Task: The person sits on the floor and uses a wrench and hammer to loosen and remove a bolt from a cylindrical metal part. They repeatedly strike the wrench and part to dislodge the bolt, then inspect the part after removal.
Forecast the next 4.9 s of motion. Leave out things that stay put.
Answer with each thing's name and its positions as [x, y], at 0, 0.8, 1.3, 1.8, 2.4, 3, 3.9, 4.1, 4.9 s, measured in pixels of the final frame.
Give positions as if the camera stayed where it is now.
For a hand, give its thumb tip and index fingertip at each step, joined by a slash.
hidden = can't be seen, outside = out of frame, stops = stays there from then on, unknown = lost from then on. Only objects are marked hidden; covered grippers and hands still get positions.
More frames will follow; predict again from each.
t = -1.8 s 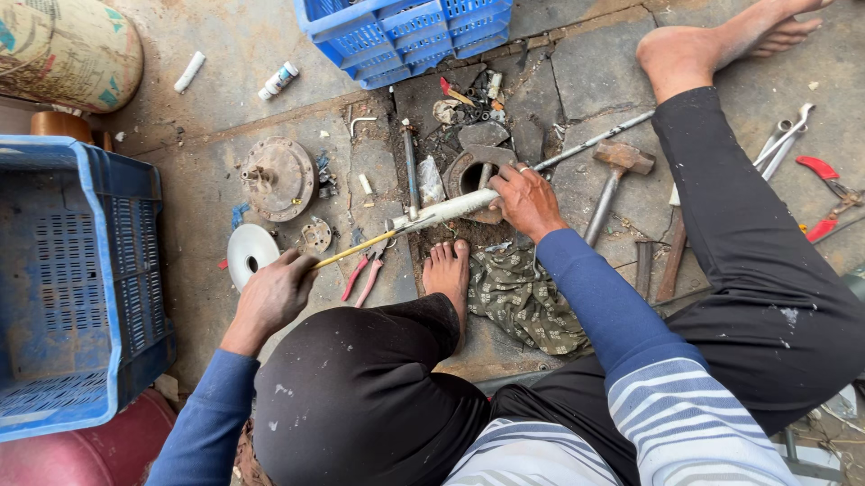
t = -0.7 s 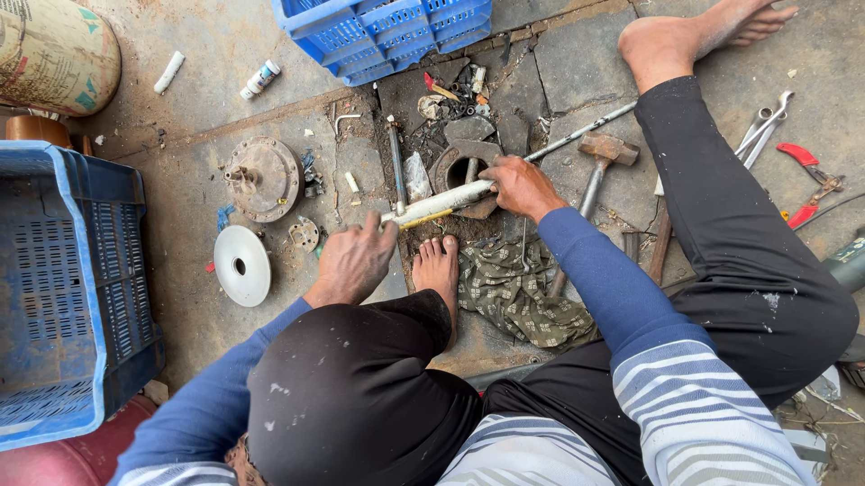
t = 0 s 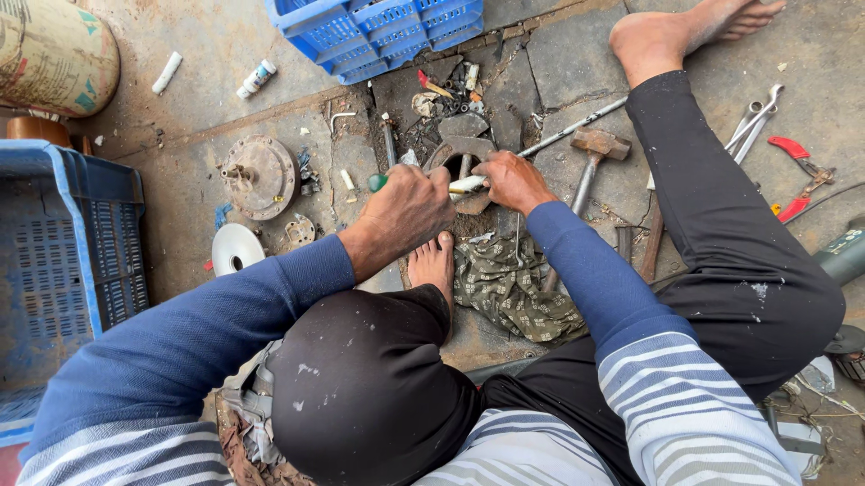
white metal pipe: [459, 186] [427, 202] [426, 208] hidden hidden hidden hidden hidden hidden
green-handled yellow screwdriver: [430, 190] [420, 226] hidden hidden hidden hidden hidden hidden hidden
silver ring wrench: [518, 242] [518, 242] [518, 242] [518, 242] [518, 242] [518, 242] [518, 242] [518, 242] [530, 189]
left hand: [426, 206]/[409, 200] [459, 243]/[451, 235] [473, 237]/[469, 228] [482, 216]/[474, 215] [476, 189]/[472, 187] [470, 184]/[466, 186] [497, 188]/[492, 193] [497, 188]/[492, 191] [499, 181]/[491, 181]
right hand: [491, 185]/[475, 175] [492, 186]/[478, 176] [493, 185]/[475, 175] [491, 183]/[480, 177] [491, 182]/[487, 174] [491, 172]/[484, 170] [488, 176]/[493, 166] [490, 182]/[491, 167] [527, 212]/[534, 211]

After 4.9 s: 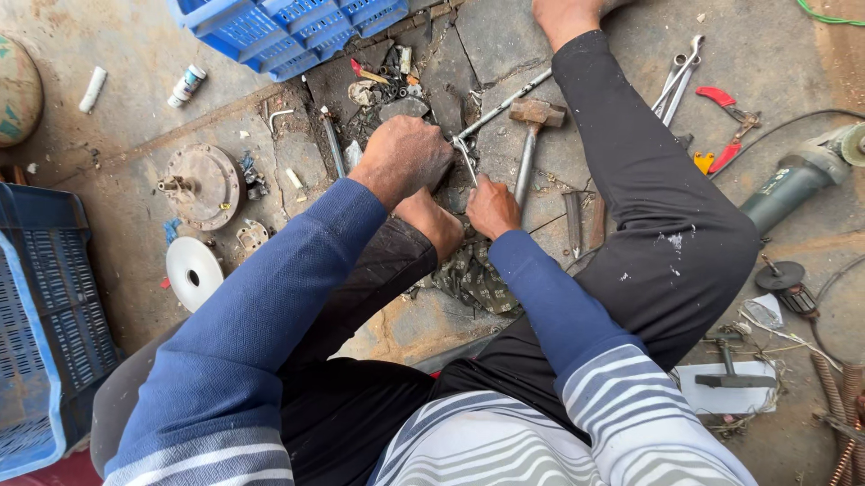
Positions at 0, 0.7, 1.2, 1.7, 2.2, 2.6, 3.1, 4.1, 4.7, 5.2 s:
silver ring wrench: [470, 167] [465, 189] [460, 169] [463, 151] [467, 156] [476, 155] [474, 142] [465, 160] stops
left hand: [428, 164]/[421, 165] [430, 162]/[427, 162] [431, 162]/[429, 160] [431, 157]/[430, 159] [435, 158]/[431, 160] [430, 154]/[423, 158] [418, 135]/[403, 138] [366, 124]/[369, 114] [370, 113]/[372, 102] [378, 115]/[380, 89]
right hand: [472, 191]/[479, 189] [471, 185]/[461, 182] [469, 185]/[473, 160] [488, 156]/[490, 158] [481, 165]/[489, 160] [493, 166]/[500, 179] [491, 156]/[499, 166] [475, 171]/[472, 147] [471, 180]/[473, 150] [471, 179]/[473, 144]

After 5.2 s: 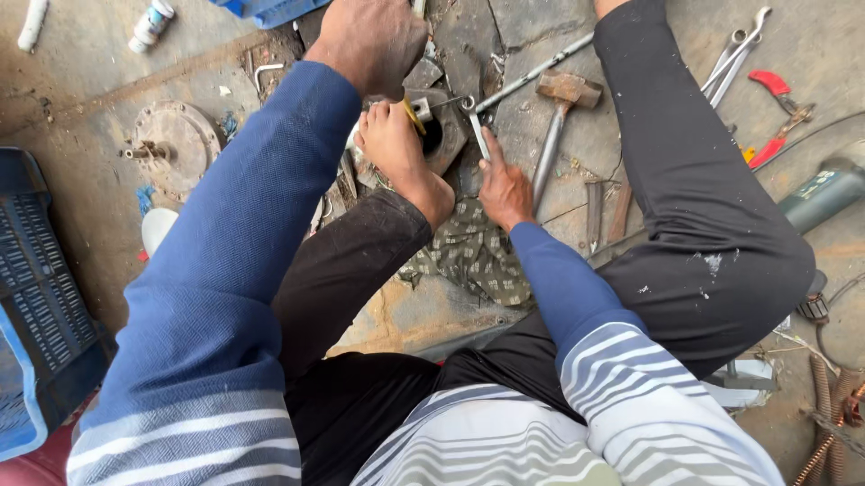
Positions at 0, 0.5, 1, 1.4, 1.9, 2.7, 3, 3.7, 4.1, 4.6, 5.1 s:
white metal pipe: [415, 111] [415, 111] [415, 111] [415, 111] [415, 111] [368, 154] [314, 150] [358, 170] stops
green-handled yellow screwdriver: [412, 113] [411, 102] [405, 107] [360, 51] [375, 76] [363, 129] [338, 133] [372, 219] [368, 227] [421, 205] [427, 197]
silver ring wrench: [482, 142] [487, 141] [487, 139] [492, 137] [487, 128] [494, 122] stops
thin dark metal pin: [446, 103] [450, 93] [446, 85] [439, 106] hidden hidden [438, 133] [439, 145] [441, 145] [446, 148] [442, 155]
left hand: [389, 78]/[393, 48] [386, 80]/[383, 53] [384, 92]/[368, 63] [333, 34]/outside [351, 63]/[347, 34] [336, 95]/[316, 106] [308, 119]/[292, 124] [348, 234]/[341, 222] [337, 239]/[332, 230] [395, 211]/[384, 190] [391, 180]/[385, 148]
right hand: [485, 156]/[491, 117] [489, 164]/[495, 138] [484, 157]/[486, 141] [488, 154]/[486, 139] [479, 148]/[482, 133] [442, 170]/[450, 165] [453, 138]/[455, 140] [449, 146]/[449, 137] [453, 148]/[453, 138] [457, 147]/[459, 149] [453, 154]/[454, 153]

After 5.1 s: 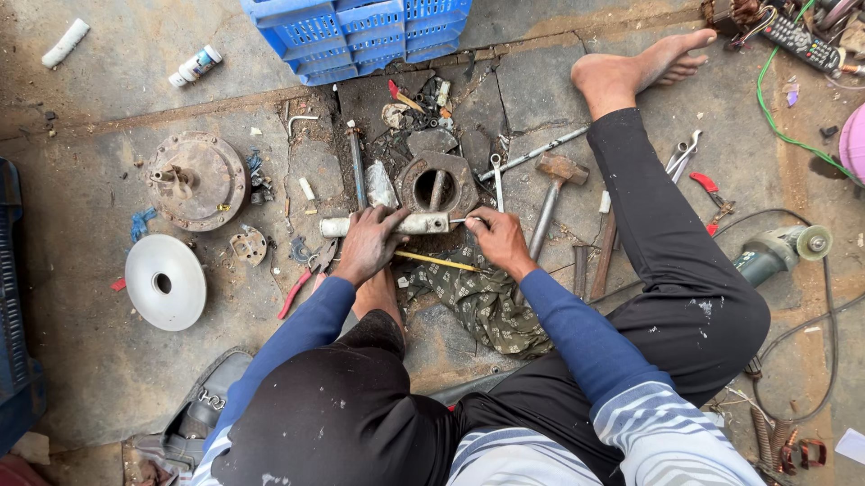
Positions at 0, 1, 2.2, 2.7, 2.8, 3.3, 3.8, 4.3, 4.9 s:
white metal pipe: [392, 224] [407, 251] [384, 247] [435, 250] [439, 251] [539, 207] [491, 177] [491, 173] [499, 172]
thin dark metal pin: [461, 220] [430, 253] [570, 256] [603, 264] [601, 266] hidden hidden hidden hidden
left hand: [408, 237]/[406, 208] [436, 270]/[419, 250] [434, 246]/[434, 226] [477, 257]/[484, 232] [478, 265]/[482, 238] [540, 225]/[532, 194] [509, 187]/[506, 172] [520, 168]/[517, 155] [521, 174]/[529, 164]
right hand: [469, 221]/[467, 220] [425, 248]/[424, 237] [596, 248]/[566, 278] [621, 257]/[597, 283] [620, 257]/[595, 283] [604, 197]/[611, 204] [520, 165]/[539, 163] [501, 170]/[511, 159] [512, 175]/[532, 167]

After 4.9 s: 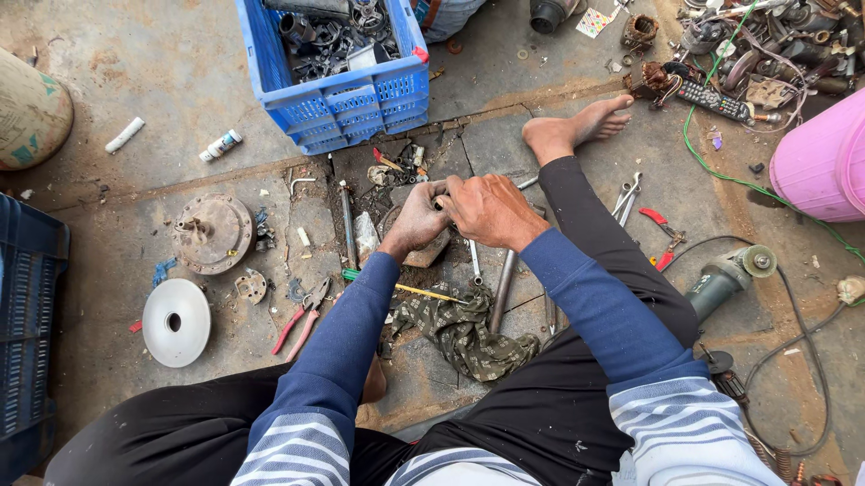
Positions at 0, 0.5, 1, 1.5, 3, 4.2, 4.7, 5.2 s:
white metal pipe: [438, 203] [442, 208] [447, 216] [434, 222] [377, 231] [380, 215] [351, 215] [387, 238]
thin dark metal pin: hidden hidden hidden [465, 210] [437, 221] [451, 192] [521, 185] [494, 231]
left hand: [460, 206]/[467, 198] [462, 211]/[468, 204] [467, 215]/[449, 212] [453, 227]/[437, 204] [397, 238]/[363, 236] [391, 222]/[373, 219] [371, 235]/[344, 217] [402, 265]/[382, 237]
right hand: [443, 202]/[461, 197] [446, 208]/[462, 198] [454, 202]/[468, 196] [465, 197]/[469, 203] [442, 217]/[457, 219] [456, 187]/[452, 176] [557, 184]/[562, 171] [500, 236]/[505, 223]

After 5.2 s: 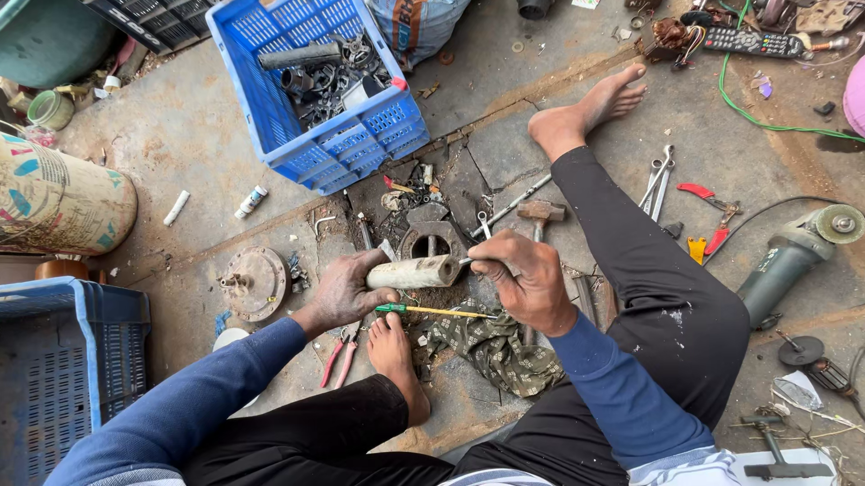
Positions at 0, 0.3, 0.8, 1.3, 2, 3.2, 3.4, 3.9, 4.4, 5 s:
white metal pipe: [385, 275] [396, 272] [389, 260] [385, 254] [383, 251] [390, 257] [407, 266] [419, 264] [420, 274] [421, 282]
thin dark metal pin: [466, 261] [476, 254] [477, 253] [472, 248] [469, 241] [462, 236] hidden hidden hidden hidden
left hand: [399, 302]/[384, 273] [419, 301]/[395, 264] [393, 279]/[375, 241] [392, 273]/[370, 238] [396, 267]/[368, 232] [393, 278]/[377, 257] [419, 293]/[398, 263] [434, 276]/[407, 261] [429, 284]/[408, 271] [414, 299]/[405, 287]
right hand: [475, 264]/[475, 252] [470, 261]/[486, 243] [481, 263]/[481, 243] [475, 264]/[476, 245] [474, 261]/[473, 242] [463, 243]/[460, 229] [464, 248]/[463, 240] [470, 243]/[467, 235] [472, 254]/[465, 246] [462, 256]/[461, 257]

